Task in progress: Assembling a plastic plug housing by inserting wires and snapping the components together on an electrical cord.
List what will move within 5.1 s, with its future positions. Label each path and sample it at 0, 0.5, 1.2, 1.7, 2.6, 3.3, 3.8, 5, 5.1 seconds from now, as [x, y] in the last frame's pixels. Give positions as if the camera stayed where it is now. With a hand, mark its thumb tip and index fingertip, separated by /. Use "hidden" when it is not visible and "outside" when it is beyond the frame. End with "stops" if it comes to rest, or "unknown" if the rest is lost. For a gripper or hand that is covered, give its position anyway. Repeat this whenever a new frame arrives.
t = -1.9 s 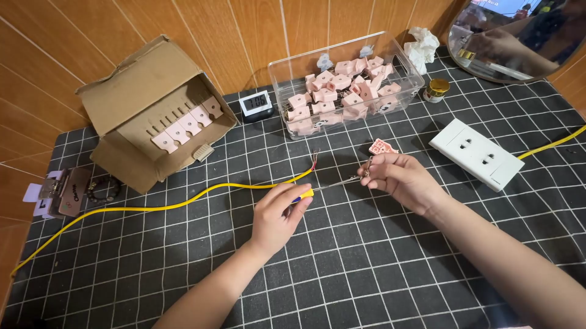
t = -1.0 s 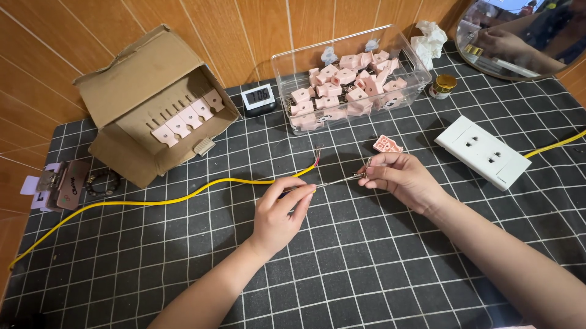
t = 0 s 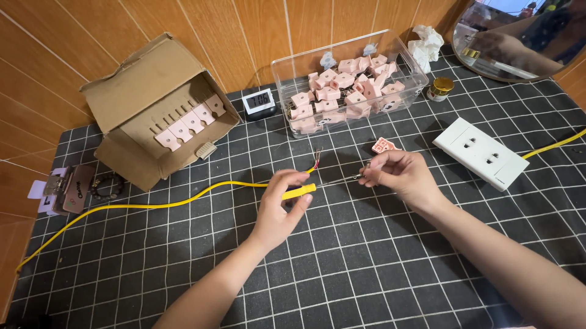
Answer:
yellow and blue screwdriver: [309, 188] [308, 189] [307, 188] [322, 204] [329, 212] stops
yellow electrical cord: [185, 202] [185, 202] [185, 202] [185, 202] [189, 215] [194, 219] [197, 220] [208, 219] [207, 219]
metal plug prong: [364, 171] [363, 172] [360, 174] [369, 163] [362, 166] [348, 186] [347, 189] [370, 157] [369, 157]
left hand: [309, 193]/[307, 177] [305, 187]/[308, 182] [307, 190]/[308, 179] [325, 208]/[326, 198] [305, 197]/[313, 183] [320, 208]/[331, 200] [325, 212]/[333, 204] [333, 221]/[324, 209] [330, 217]/[324, 208]
right hand: [366, 175]/[368, 168] [363, 177]/[365, 170] [361, 176]/[363, 171] [369, 164]/[370, 160] [366, 166]/[362, 164] [352, 184]/[348, 181] [353, 189]/[349, 182] [373, 152]/[368, 152] [372, 152]/[368, 152]

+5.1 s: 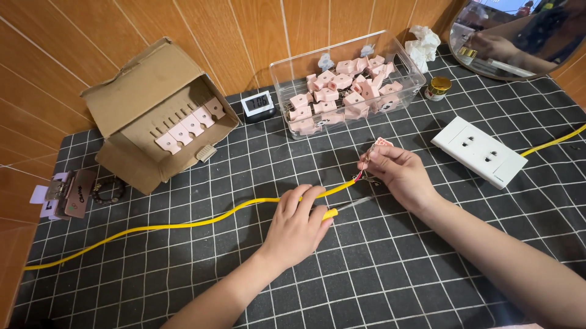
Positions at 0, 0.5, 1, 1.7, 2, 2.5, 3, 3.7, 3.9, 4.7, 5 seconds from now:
yellow and blue screwdriver: [331, 213] [308, 192] [308, 194] [310, 193] [309, 193] [310, 193] [310, 190] [309, 201] [318, 217] stops
metal plug prong: [367, 158] [361, 164] [360, 167] [357, 170] [356, 170] [359, 168] [357, 171] [362, 170] [360, 172] [355, 167] [356, 167]
metal plug prong: [372, 181] [372, 181] hidden hidden hidden hidden hidden hidden hidden [369, 181] [367, 168]
left hand: [330, 219]/[324, 209] [309, 194]/[311, 184] [310, 199]/[311, 188] [305, 196]/[310, 186] [305, 198]/[310, 187] [306, 195]/[310, 189] [306, 195]/[313, 187] [313, 201]/[311, 194] [325, 211]/[323, 207] stops
right hand: [370, 153]/[366, 153] [362, 160]/[360, 159] [356, 166]/[356, 163] [356, 168]/[354, 163] [355, 169]/[355, 165] [356, 166]/[355, 163] [355, 169]/[353, 166] [363, 160]/[361, 162] [363, 162]/[360, 164] [370, 185]/[369, 180] [370, 166]/[368, 166]

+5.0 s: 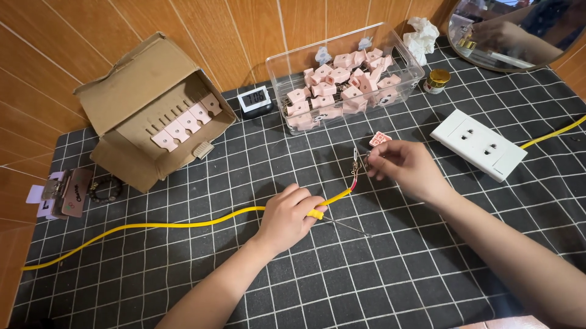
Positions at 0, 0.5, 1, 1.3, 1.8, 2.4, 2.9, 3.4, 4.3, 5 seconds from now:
yellow and blue screwdriver: [317, 214] [317, 216] [318, 216] [317, 216] [318, 216] [317, 216] [314, 213] [306, 189] stops
metal plug prong: [367, 162] [364, 157] [360, 163] [359, 162] [360, 162] [360, 161] [358, 162] [357, 164] stops
left hand: [323, 209]/[322, 203] [323, 209]/[323, 203] [323, 209]/[323, 204] [323, 207]/[322, 204] [323, 207]/[322, 205] [323, 207]/[322, 204] [319, 207]/[319, 201] [310, 194]/[306, 184] [305, 194]/[307, 186] [301, 190]/[307, 185]
right hand: [369, 160]/[367, 160] [366, 162]/[365, 159] [363, 161]/[362, 157] [366, 160]/[362, 157] [365, 158]/[363, 157] [363, 160]/[362, 159] [364, 162]/[360, 161] [362, 164]/[358, 164] [358, 171]/[354, 167] [354, 173]/[354, 171]

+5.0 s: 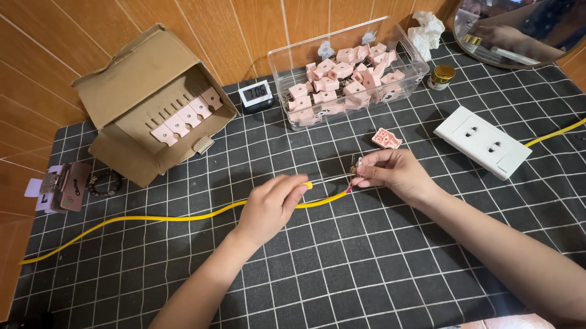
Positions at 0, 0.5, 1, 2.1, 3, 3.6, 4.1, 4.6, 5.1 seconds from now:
yellow and blue screwdriver: [307, 186] [306, 185] [316, 190] [285, 176] stops
yellow electrical cord: [204, 217] [204, 216] [204, 218] [203, 226] [198, 229] [200, 227] stops
metal plug prong: [353, 164] [353, 166] [355, 172] [350, 155] [349, 154] [348, 152] [346, 150] [349, 153] [349, 157]
metal plug prong: [359, 164] [358, 165] [358, 169] [357, 154] [355, 151] [353, 151] [351, 149] [354, 153] [357, 158]
pink ribbed plug housing half: [386, 138] [386, 138] [386, 138] [382, 136] [363, 154] [349, 168] stops
left hand: [302, 187]/[309, 182] [305, 190]/[308, 176] [308, 198]/[316, 192] [326, 205]/[330, 197] [327, 206]/[330, 195] [323, 203]/[340, 191] [317, 202]/[337, 191] stops
right hand: [356, 170]/[356, 168] [354, 173]/[355, 170] [356, 175]/[356, 173] [379, 139]/[386, 125] [385, 142]/[392, 135] [350, 168]/[335, 155] [356, 175]/[338, 152] [353, 173]/[339, 153] [360, 174]/[340, 154]

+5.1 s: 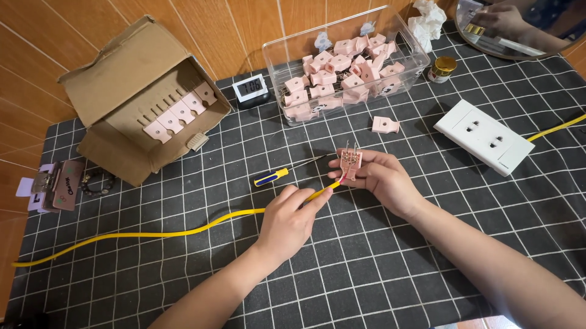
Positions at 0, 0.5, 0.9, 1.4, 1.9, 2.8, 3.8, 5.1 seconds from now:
yellow electrical cord: [198, 230] [198, 231] [198, 234] [198, 236] [188, 248] [187, 245] [190, 236] [185, 240]
metal plug prong: [346, 154] [346, 155] [347, 154] [339, 165] [321, 189] hidden [336, 174] [328, 177]
metal plug prong: [354, 155] [354, 156] [355, 155] hidden hidden hidden [344, 176] [337, 177]
pink ribbed plug housing half: [350, 164] [350, 166] [350, 167] [347, 175] [329, 200] [330, 199] [336, 189] [333, 192]
pink plug housing cover: [385, 125] [385, 125] [385, 125] [385, 125] [385, 125] [385, 125] hidden [293, 191]
left hand: [313, 203]/[330, 192] [313, 204]/[331, 192] [315, 204]/[332, 192] [321, 212]/[335, 201] [316, 186]/[320, 176] [337, 167]/[342, 146] [313, 206]/[318, 195] [298, 199]/[289, 181]
right hand: [357, 172]/[337, 151] [343, 166]/[337, 152] [347, 161]/[336, 155] [344, 163]/[329, 161] [321, 192]/[307, 195] [323, 191]/[315, 199] [335, 181]/[322, 181] [328, 186]/[316, 186]

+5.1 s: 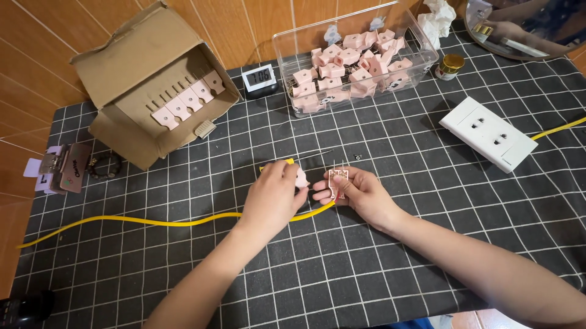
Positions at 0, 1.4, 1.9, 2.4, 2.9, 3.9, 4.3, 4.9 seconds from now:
pink ribbed plug housing half: [338, 183] [334, 186] [325, 189] [325, 192] [326, 193] [325, 182] stops
pink plug housing cover: [300, 178] [334, 183] [325, 185] [326, 188] [327, 189] [325, 179] stops
left hand: [304, 188]/[295, 170] [325, 193]/[333, 174] [332, 184]/[327, 179] [331, 183]/[329, 178] [332, 182]/[328, 174] [329, 177]/[328, 170] [334, 181]/[331, 173] [327, 175]/[325, 166]
right hand: [334, 176]/[321, 177] [323, 195]/[317, 176] [334, 186]/[333, 175] [360, 158]/[357, 152] [360, 159]/[361, 156] [329, 186]/[329, 168] [328, 188]/[327, 164] [325, 184]/[321, 186]

